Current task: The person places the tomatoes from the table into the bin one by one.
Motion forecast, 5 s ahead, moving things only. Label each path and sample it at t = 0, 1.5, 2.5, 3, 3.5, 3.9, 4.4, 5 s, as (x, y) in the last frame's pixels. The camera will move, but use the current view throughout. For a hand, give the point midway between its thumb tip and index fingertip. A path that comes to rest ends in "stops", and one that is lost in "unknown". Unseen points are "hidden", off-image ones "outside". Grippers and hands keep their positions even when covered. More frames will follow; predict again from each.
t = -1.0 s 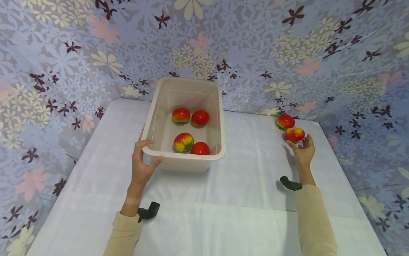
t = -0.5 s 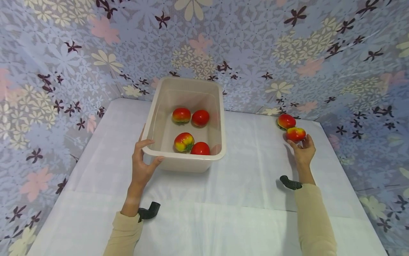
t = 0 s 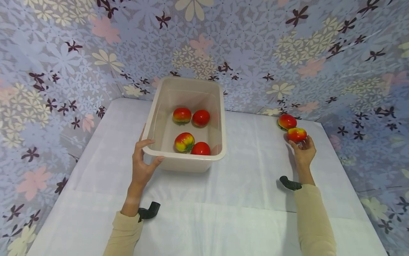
red and yellow tomato: (297, 134) (297, 135) (277, 119) (259, 116) (243, 108) (234, 103) (221, 103) (214, 106)
right hand: (305, 137) (304, 136) (283, 122) (266, 118) (252, 111) (244, 106) (233, 107) (226, 109)

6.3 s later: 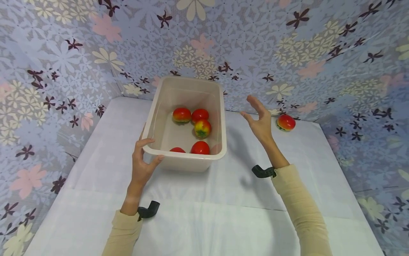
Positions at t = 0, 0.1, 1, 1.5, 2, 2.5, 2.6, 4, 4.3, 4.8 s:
right hand: (250, 105) (253, 105) (280, 106) (285, 109) (291, 114) (291, 118) (291, 119) (293, 124) (293, 123) (289, 122)

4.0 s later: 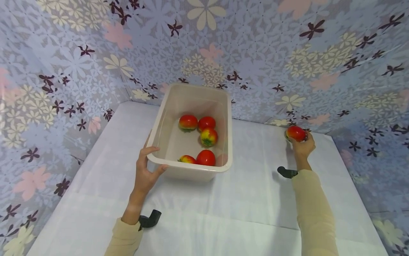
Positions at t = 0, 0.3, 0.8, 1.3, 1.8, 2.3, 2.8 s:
red tomato with green stem: (295, 134) (296, 134) (292, 132) (280, 125) (257, 115) (236, 118) (214, 125)
right hand: (303, 134) (303, 134) (299, 132) (286, 125) (264, 116) (246, 118) (227, 124)

